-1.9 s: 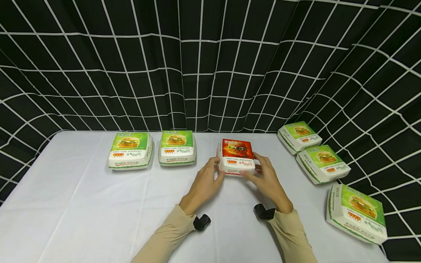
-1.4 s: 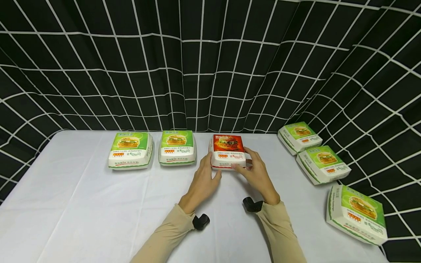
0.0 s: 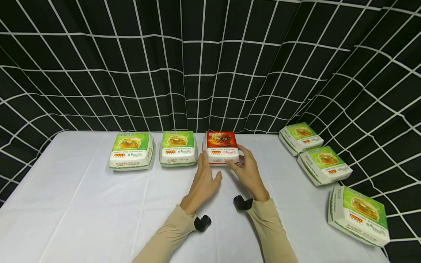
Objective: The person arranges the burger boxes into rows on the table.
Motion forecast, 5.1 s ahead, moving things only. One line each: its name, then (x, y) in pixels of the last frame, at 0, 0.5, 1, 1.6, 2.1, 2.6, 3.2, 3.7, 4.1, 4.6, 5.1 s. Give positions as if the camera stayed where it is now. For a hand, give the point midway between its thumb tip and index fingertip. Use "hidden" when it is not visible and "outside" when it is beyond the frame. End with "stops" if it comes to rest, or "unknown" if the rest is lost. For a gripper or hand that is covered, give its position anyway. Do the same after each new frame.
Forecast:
left hand: (216, 161) (216, 161) (217, 160) (218, 157) (222, 158) (235, 168) (255, 181) (271, 187) (282, 191) (293, 195) (305, 202)
right hand: (236, 152) (237, 152) (238, 152) (241, 151) (250, 150) (261, 152) (282, 165) (301, 170) (318, 174) (345, 179) (381, 193)

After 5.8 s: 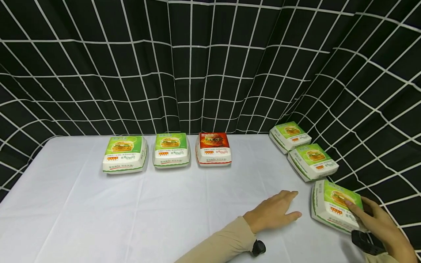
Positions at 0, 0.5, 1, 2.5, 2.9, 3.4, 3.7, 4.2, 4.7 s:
green burger box: hidden hidden (321, 206) (288, 194) (277, 191) (265, 188) (260, 189) (251, 191) (239, 193)
left hand: (304, 202) (308, 206) (308, 207) (277, 196) (266, 194) (254, 191) (249, 193) (240, 195) (228, 197)

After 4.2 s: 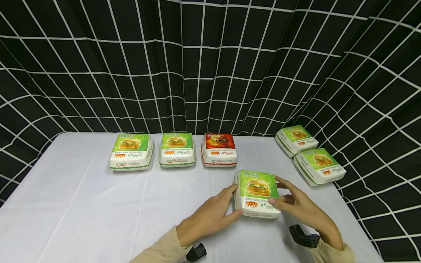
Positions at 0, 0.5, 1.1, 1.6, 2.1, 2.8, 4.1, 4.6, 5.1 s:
green burger box: (257, 194) (245, 195) (231, 197) (219, 199) (208, 201) (191, 198) (159, 195) (145, 197) (132, 200)
left hand: (245, 197) (233, 198) (220, 200) (208, 201) (195, 200) (179, 196) (145, 186) (131, 185) (118, 188)
right hand: (276, 187) (265, 194) (252, 198) (238, 200) (227, 200) (210, 197) (179, 194) (168, 197) (155, 199)

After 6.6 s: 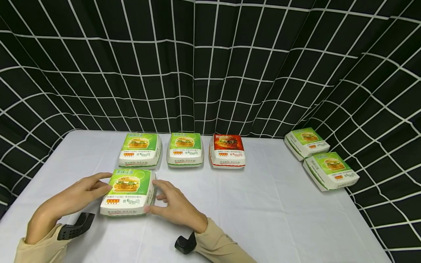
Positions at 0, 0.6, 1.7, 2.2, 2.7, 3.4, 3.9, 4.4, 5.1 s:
left hand: (116, 180) (114, 180) (113, 173) (122, 165) (136, 164) (161, 175) (184, 186) (204, 194) (234, 193)
right hand: (152, 195) (151, 195) (159, 189) (169, 179) (174, 177) (189, 174) (214, 173) (235, 173) (259, 169)

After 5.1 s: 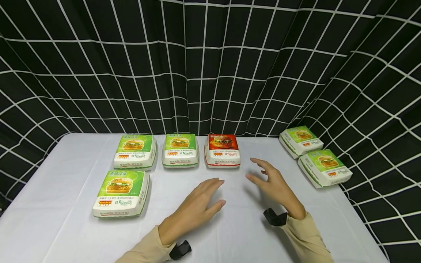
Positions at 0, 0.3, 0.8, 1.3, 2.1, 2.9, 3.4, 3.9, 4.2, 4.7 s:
green burger box: (324, 167) (324, 167) (324, 167) (324, 167) (324, 167) (316, 171) (311, 174) (307, 175) (305, 177) (299, 179)
left hand: (228, 192) (238, 191) (252, 187) (263, 182) (273, 182) (286, 184) (286, 185) (289, 187) stops
right hand: (253, 167) (262, 164) (278, 161) (295, 158) (332, 157) (335, 162) (329, 167) (324, 168) (321, 169) (315, 170)

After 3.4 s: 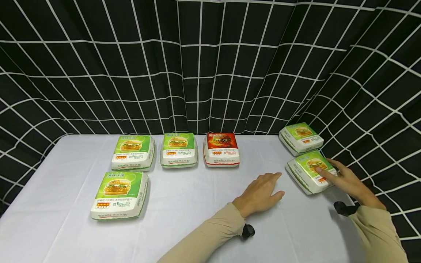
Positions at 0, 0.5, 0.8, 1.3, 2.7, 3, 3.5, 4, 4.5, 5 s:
green burger box: (311, 172) (307, 173) (305, 175) (299, 178) (281, 181) (276, 184) (263, 190) (247, 193) (231, 195) (216, 195)
left hand: (287, 183) (289, 185) (290, 184) (292, 184) (270, 181) (265, 184) (252, 189) (236, 190) (221, 190) (206, 189)
right hand: (329, 164) (324, 165) (321, 166) (316, 167) (299, 171) (293, 174) (280, 179) (265, 185) (250, 189) (235, 191)

